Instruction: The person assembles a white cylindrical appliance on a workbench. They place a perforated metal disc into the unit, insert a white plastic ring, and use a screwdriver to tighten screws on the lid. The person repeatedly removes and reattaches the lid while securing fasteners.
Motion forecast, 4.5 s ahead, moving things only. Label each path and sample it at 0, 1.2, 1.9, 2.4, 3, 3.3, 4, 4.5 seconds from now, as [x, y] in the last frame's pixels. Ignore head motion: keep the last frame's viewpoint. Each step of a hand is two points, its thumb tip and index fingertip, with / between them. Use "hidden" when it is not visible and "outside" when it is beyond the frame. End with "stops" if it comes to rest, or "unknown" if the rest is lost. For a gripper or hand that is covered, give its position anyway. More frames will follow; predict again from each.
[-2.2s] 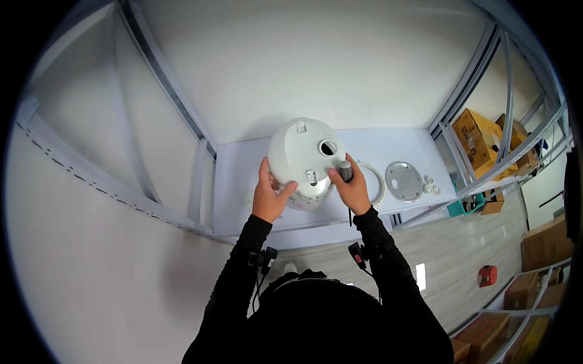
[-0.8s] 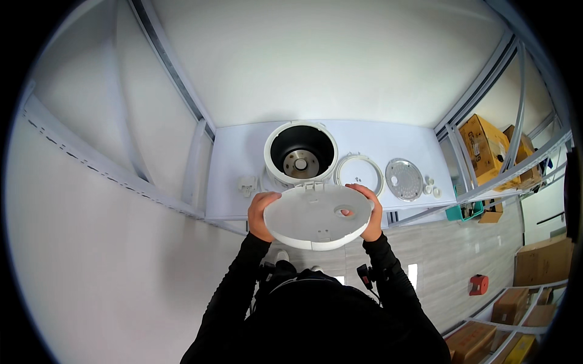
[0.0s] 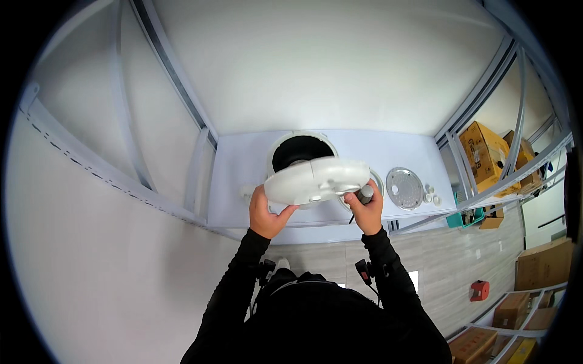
white round cooker lid: [317, 181] [303, 161] stops
gray-handled screwdriver: [363, 198] [346, 172] [345, 170] [360, 182] [317, 192] [308, 189] [309, 208] [336, 217]
small white plastic hinge cover: [247, 192] [247, 192] [247, 192] [247, 192] [253, 192] [247, 188] [265, 201] [312, 213]
left hand: [295, 205]/[277, 184] [292, 187]/[264, 165] [290, 185]/[267, 165] [259, 198]/[245, 185] [261, 204]/[249, 187] [256, 199]/[243, 183] [277, 209]/[270, 191] [312, 223]/[306, 207]
right hand: [343, 196]/[353, 177] [331, 168]/[340, 167] [331, 166]/[339, 164] [350, 171]/[351, 170] [298, 198]/[302, 188] [290, 194]/[294, 185] [295, 213]/[295, 194] [319, 219]/[322, 208]

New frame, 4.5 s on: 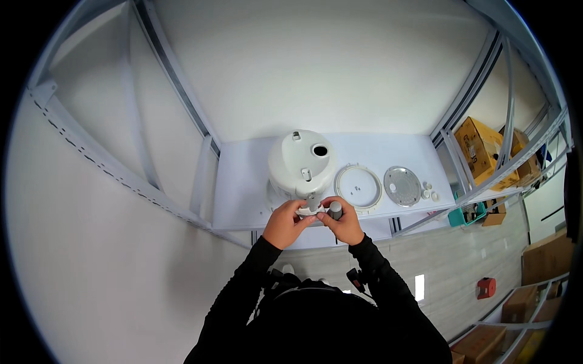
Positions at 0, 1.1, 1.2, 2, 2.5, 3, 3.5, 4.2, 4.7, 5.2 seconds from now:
gray-handled screwdriver: [335, 214] [331, 206] [331, 206] [330, 201] [330, 201] [300, 208] [287, 205] [354, 231] [384, 254] [369, 260]
small white plastic hinge cover: [311, 207] [313, 197] [313, 197] [312, 197] [307, 197] hidden hidden [303, 195] stops
small metal screw: hidden hidden hidden hidden hidden [263, 215] [276, 214] [303, 212] [335, 226] [337, 220]
left hand: [312, 220]/[306, 205] [309, 200]/[304, 180] [309, 199]/[304, 180] [309, 199]/[305, 181] [285, 197]/[280, 182] [259, 217]/[255, 208] [265, 214]/[263, 212] [300, 211]/[303, 209] [331, 224]/[336, 223] [334, 215]/[338, 216]
right hand: [318, 216]/[322, 206] [318, 200]/[322, 197] [317, 200]/[321, 197] [315, 201]/[322, 196] [316, 201]/[323, 199] [293, 205]/[295, 198] [284, 202]/[290, 197] [366, 237]/[376, 224] [391, 267]/[401, 253] [372, 276]/[379, 259]

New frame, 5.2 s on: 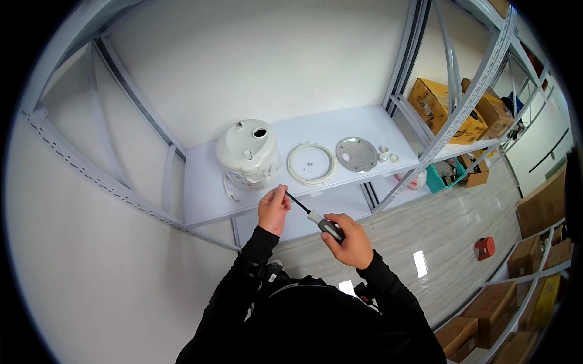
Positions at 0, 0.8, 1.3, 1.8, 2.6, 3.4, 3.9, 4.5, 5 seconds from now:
gray-handled screwdriver: [318, 219] [285, 208] [280, 211] stops
small metal screw: [285, 191] [257, 176] hidden hidden hidden hidden hidden hidden hidden
left hand: [281, 187]/[287, 188] [279, 201]/[285, 197] [277, 203]/[281, 202] [275, 212]/[282, 201] [279, 211]/[287, 204] [276, 208]/[286, 201] [278, 209]/[285, 201] [278, 207]/[285, 199] [280, 208]/[282, 203]
right hand: [325, 235]/[327, 217] [288, 223]/[291, 209] [281, 225]/[287, 213] [282, 219]/[281, 215] [281, 223]/[288, 213] [282, 222]/[288, 214] [276, 223]/[283, 215] [283, 221]/[289, 214] [275, 227]/[286, 213]

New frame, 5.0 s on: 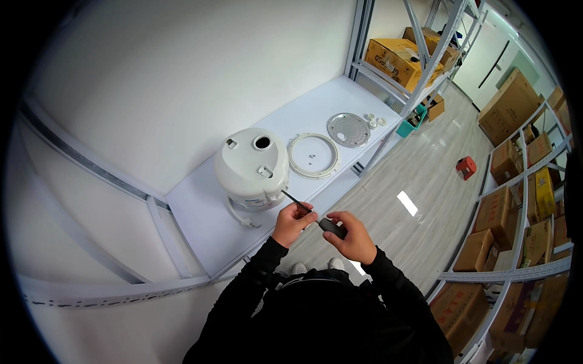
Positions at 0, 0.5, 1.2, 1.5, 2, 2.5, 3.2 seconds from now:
gray-handled screwdriver: [319, 219] [320, 220] [307, 146] [285, 133] [273, 131] [269, 135] [286, 107]
curved white plastic handle: [237, 215] [237, 215] [237, 215] [237, 215] [231, 218] [209, 197] [233, 175]
left hand: [314, 214]/[312, 208] [318, 227]/[317, 210] [242, 215]/[230, 215] [247, 219]/[236, 227] [241, 229]/[242, 236] [223, 212]/[207, 212] [232, 196]/[217, 191]
right hand: [326, 235]/[329, 216] [330, 237]/[327, 220] [296, 160]/[298, 157] [281, 147]/[280, 142] [273, 143]/[265, 130] [271, 147]/[263, 135] [275, 124]/[266, 120]

